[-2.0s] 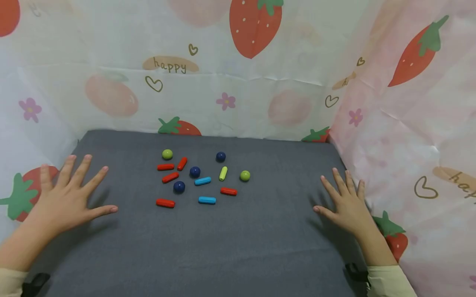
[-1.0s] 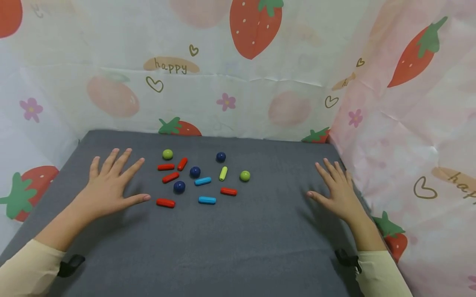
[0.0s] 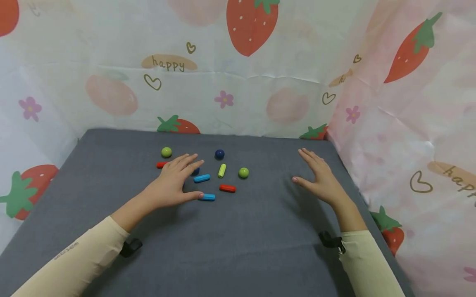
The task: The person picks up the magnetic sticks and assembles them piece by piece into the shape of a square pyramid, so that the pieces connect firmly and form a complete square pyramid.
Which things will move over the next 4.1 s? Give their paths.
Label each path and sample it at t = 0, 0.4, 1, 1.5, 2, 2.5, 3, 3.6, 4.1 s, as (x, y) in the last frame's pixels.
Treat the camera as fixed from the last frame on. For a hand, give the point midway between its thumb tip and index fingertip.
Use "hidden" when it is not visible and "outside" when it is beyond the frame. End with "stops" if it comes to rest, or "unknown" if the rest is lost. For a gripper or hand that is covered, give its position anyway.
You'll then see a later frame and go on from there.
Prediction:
green magnetic ball: (244, 172) (244, 172) (244, 172) (244, 172) (244, 172) (244, 172) (244, 172) (244, 173) (252, 179)
left hand: (203, 176) (214, 176) (226, 180) (227, 183) (227, 185) (227, 187) (227, 187) (227, 187) (232, 183)
right hand: (289, 165) (283, 162) (271, 161) (261, 161) (251, 163) (244, 166) (239, 170) (239, 171) (247, 177)

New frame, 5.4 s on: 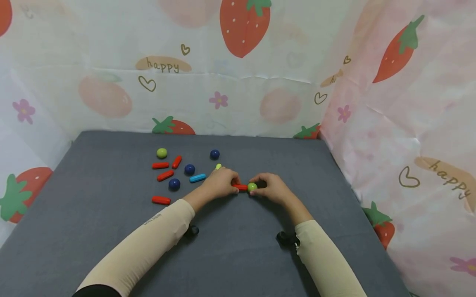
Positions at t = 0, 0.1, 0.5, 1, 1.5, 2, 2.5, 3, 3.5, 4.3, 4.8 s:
dark blue magnetic ball: (215, 154) (215, 154) (215, 154) (215, 154) (215, 154) (215, 154) (215, 154) (212, 148) (215, 162) (227, 187) (227, 187)
left hand: (237, 186) (237, 186) (235, 181) (222, 157) (216, 149) (216, 152) (217, 153) (213, 148) (216, 161) (227, 185) (228, 185)

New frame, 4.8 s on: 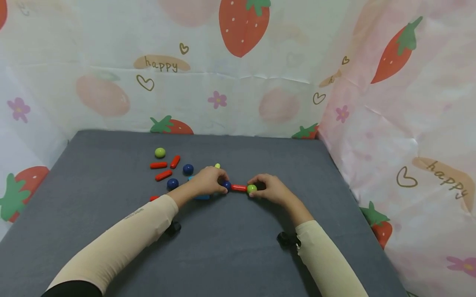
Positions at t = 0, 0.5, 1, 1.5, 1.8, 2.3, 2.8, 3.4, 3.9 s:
green magnetic ball: (251, 190) (252, 198) (250, 203) (247, 205) stops
dark blue magnetic ball: (226, 186) (231, 182) (237, 181) (239, 182) (239, 181) stops
left hand: (227, 184) (230, 181) (235, 180) (236, 179) (237, 179) (238, 180) (237, 181) (233, 173) (219, 163)
right hand: (245, 187) (248, 194) (247, 198) (244, 200) (243, 200) (243, 179) (239, 178) stops

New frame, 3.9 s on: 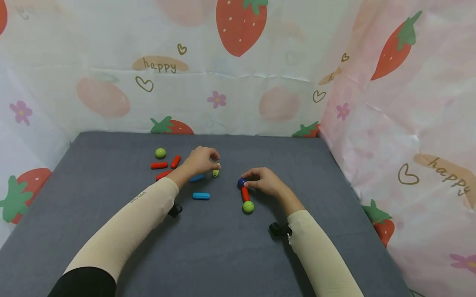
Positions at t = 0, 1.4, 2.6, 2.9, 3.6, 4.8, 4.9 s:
yellow-green magnetic stick: (216, 172) (223, 172) (230, 184) stops
left hand: (219, 162) (223, 171) (229, 183) (228, 176) (198, 168) (176, 182) (176, 182)

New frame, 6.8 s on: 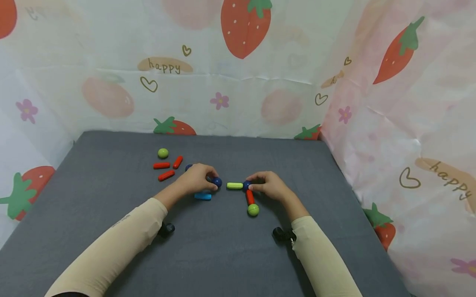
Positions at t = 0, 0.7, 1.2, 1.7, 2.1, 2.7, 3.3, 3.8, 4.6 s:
red magnetic stick: (250, 197) (250, 197) (249, 201) (242, 206) (237, 210) (227, 210) stops
green magnetic ball: (253, 210) (253, 209) (248, 214) (234, 218) (226, 218) (213, 212) stops
dark blue magnetic ball: (247, 186) (247, 185) (249, 188) (248, 196) (247, 201) (241, 208) stops
yellow-green magnetic stick: (234, 186) (235, 186) (237, 186) (238, 189) (239, 191) (239, 195) stops
dark blue magnetic ball: (216, 182) (222, 185) (225, 182) (228, 181) (233, 181) (239, 183) stops
left hand: (217, 181) (222, 184) (224, 181) (228, 180) (231, 179) (236, 181) (236, 182) (232, 182) (202, 191)
right hand: (244, 181) (245, 181) (246, 184) (245, 192) (244, 197) (240, 201) (239, 179) stops

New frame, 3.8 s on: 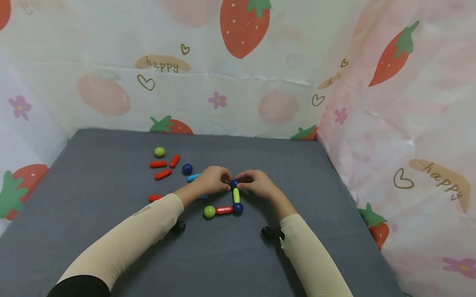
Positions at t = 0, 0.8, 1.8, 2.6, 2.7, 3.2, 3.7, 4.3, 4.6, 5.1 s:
light blue magnetic stick: (202, 197) (200, 196) (210, 185) (224, 186) stops
left hand: (229, 182) (198, 191) (206, 184) (220, 185) (220, 185) (218, 186) (209, 176) (193, 164) (189, 163) (189, 166)

